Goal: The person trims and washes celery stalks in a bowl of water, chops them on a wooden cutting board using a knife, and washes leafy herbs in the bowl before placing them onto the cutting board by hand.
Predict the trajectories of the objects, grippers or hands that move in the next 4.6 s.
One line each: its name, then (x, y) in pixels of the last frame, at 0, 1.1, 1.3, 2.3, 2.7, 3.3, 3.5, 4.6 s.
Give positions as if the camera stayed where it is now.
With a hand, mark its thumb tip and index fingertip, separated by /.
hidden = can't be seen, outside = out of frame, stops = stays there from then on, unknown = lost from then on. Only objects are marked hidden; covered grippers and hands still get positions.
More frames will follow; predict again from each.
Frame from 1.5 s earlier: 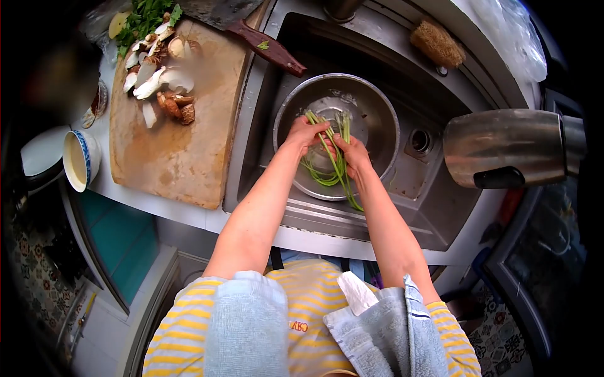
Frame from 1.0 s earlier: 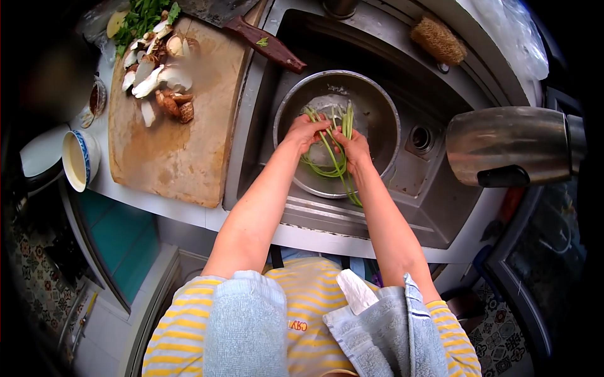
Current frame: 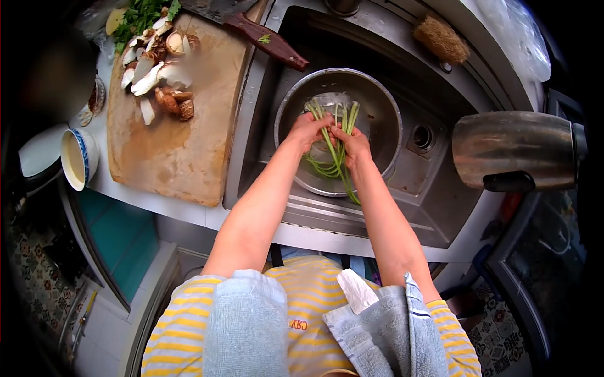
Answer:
bunch of green celery stalks: (337, 151) (329, 149) (325, 148) (329, 149) stops
left hand: (326, 114)/(327, 116) (330, 113)/(328, 114) (328, 113)/(326, 114) (335, 118)/(331, 117) (331, 116)/(329, 113) (330, 118)/(328, 113) (331, 121)/(330, 114) (335, 128)/(337, 120)
right hand: (331, 128)/(334, 125) (330, 130)/(329, 132) (332, 130)/(330, 131) (332, 137)/(329, 137) (341, 131)/(339, 131) stops

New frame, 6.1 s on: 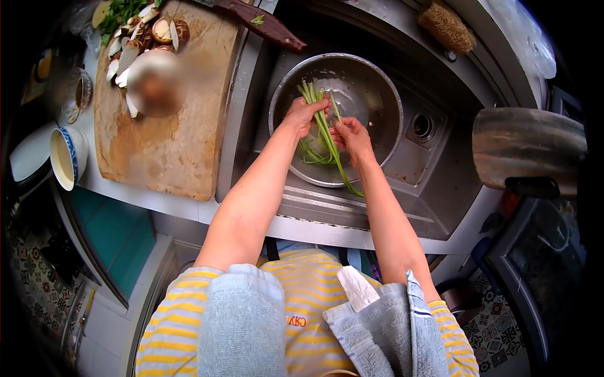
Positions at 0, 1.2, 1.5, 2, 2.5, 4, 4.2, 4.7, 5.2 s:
bunch of green celery stalks: (324, 132) (346, 115) (349, 124) (508, 228) (519, 280) (278, 320) (239, 295) (188, 268) (172, 257)
left hand: (328, 102)/(328, 99) (345, 125)/(342, 119) (331, 139)/(329, 130) (307, 136)/(313, 121) (267, 189)/(271, 162) outside/(407, 292) (149, 329)/(284, 235) (116, 249)/(188, 201) (96, 238)/(171, 199)
right hand: (337, 121)/(336, 123) (354, 83)/(353, 85) (361, 98)/(358, 104) (536, 216)/(523, 203) (537, 324)/(540, 294) (431, 253)/(431, 243) outside outside unknown

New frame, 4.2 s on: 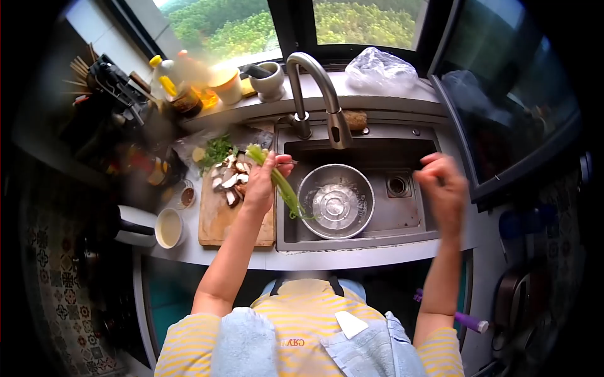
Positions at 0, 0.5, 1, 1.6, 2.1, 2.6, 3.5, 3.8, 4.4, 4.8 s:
bunch of green celery stalks: (280, 181) (268, 192) (264, 191) (273, 190) (179, 189) (174, 217) (171, 222) (166, 236) (175, 235) (198, 174)
cleaver with wooden handle: (257, 139) (257, 139) (257, 139) (257, 139) (257, 139) (248, 139) (233, 163) (213, 194) (229, 175) (317, 136)
pile of sliced mushrooms: (231, 177) (231, 177) (231, 177) (231, 177) (231, 177) (231, 177) (231, 177) (231, 177) (237, 164) (243, 168)
left hand: (271, 153)/(283, 156) (260, 167)/(271, 170) (254, 169)/(267, 172) (250, 162)/(264, 163) (134, 164)/(142, 164) (151, 187)/(158, 193) (160, 197)/(164, 202) (152, 211)/(155, 217) (153, 207)/(158, 210) (166, 146)/(170, 147)
right hand: (421, 188)/(423, 188) (424, 283)/(417, 268) unknown

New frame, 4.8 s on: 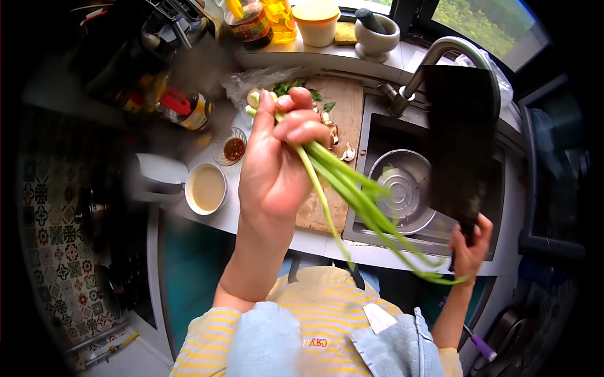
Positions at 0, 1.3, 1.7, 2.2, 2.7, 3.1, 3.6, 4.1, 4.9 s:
bunch of green celery stalks: (335, 172) (264, 205) (280, 192) (319, 193) (322, 195) (284, 194) (279, 198) (281, 198) (275, 190)
cleaver with wooden handle: (460, 151) (287, 215) (350, 236) (394, 247) (380, 236) (330, 242) (334, 232) (318, 215) (331, 211)
left hand: (266, 98)/(283, 104) (235, 204)/(239, 203) (273, 191)/(270, 186) (338, 204)/(341, 186) (313, 205)/(318, 188) (273, 205)/(276, 190) (306, 196)/(310, 182) (303, 198)/(307, 188) (297, 185)/(299, 172)
right hand: (456, 230)/(473, 214) (288, 266)/(294, 261) (326, 290)/(336, 288) (372, 297)/(378, 296) (366, 289)/(376, 285) (340, 295)/(349, 287) (334, 285)/(344, 279) (320, 268)/(328, 263) (327, 262)/(336, 257)

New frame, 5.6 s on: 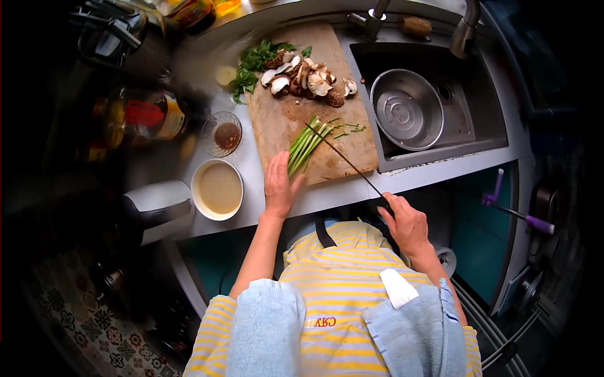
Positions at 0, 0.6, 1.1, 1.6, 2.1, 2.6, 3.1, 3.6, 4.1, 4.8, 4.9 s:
bunch of green celery stalks: (300, 153) (301, 146) (303, 137) (303, 140) (306, 135) (305, 140) (307, 138) (301, 144) (305, 138) (314, 129) (321, 127)
cleaver with wooden handle: (345, 160) (329, 149) (326, 145) (321, 165) (321, 150) (322, 166) (321, 166) (314, 172) (306, 178) (391, 160) (389, 159)
left hand: (300, 175)/(287, 151) (292, 173)/(289, 157) (292, 171)/(292, 158) (291, 171)/(290, 158) (293, 169)/(293, 156) (297, 176)/(285, 162) (294, 175)/(290, 168) (292, 184)/(280, 172) (290, 182)/(288, 174) (295, 127)/(291, 119) (309, 122)/(302, 109)
right hand: (383, 210)/(387, 195) (372, 196)/(374, 181) (363, 185)/(366, 172) (368, 207)/(370, 196) (361, 190)/(365, 180) (370, 208)/(372, 196) (366, 207)/(368, 196) (362, 215)/(363, 200) (350, 214)/(352, 206) (406, 201)/(408, 205) (404, 199)/(406, 203)

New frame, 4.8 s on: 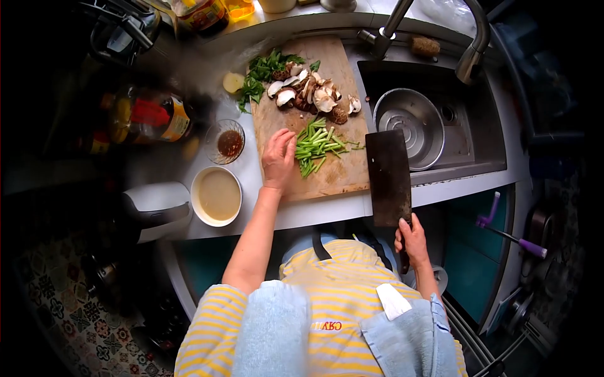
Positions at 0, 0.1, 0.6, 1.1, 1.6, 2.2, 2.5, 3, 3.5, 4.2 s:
cleaver with wooden handle: (389, 180) (387, 178) (351, 168) (396, 130) (376, 111) (364, 95) (364, 96) (360, 98) (366, 110) (354, 113)
pile of sliced mushrooms: (311, 93) (311, 93) (311, 93) (317, 92) (310, 100) (312, 105) (310, 104) (315, 106) (314, 111) (316, 122)
left hand: (297, 142)/(294, 133) (312, 137)/(306, 124) (326, 168)/(324, 140) (301, 84)/(294, 68) (330, 117)/(320, 107) (288, 68)/(288, 62) (295, 69)/(293, 64) (317, 79)/(307, 72) (284, 90)/(275, 89) (302, 101)/(295, 100)
right hand: (400, 221)/(402, 225) (398, 219)/(400, 223) (375, 213)/(379, 208) (408, 174)/(410, 176) (396, 146)/(399, 149) (393, 124)/(396, 128) (393, 124)/(394, 128) (388, 129)/(389, 131) (392, 141)/(394, 141) (386, 143)/(387, 143)

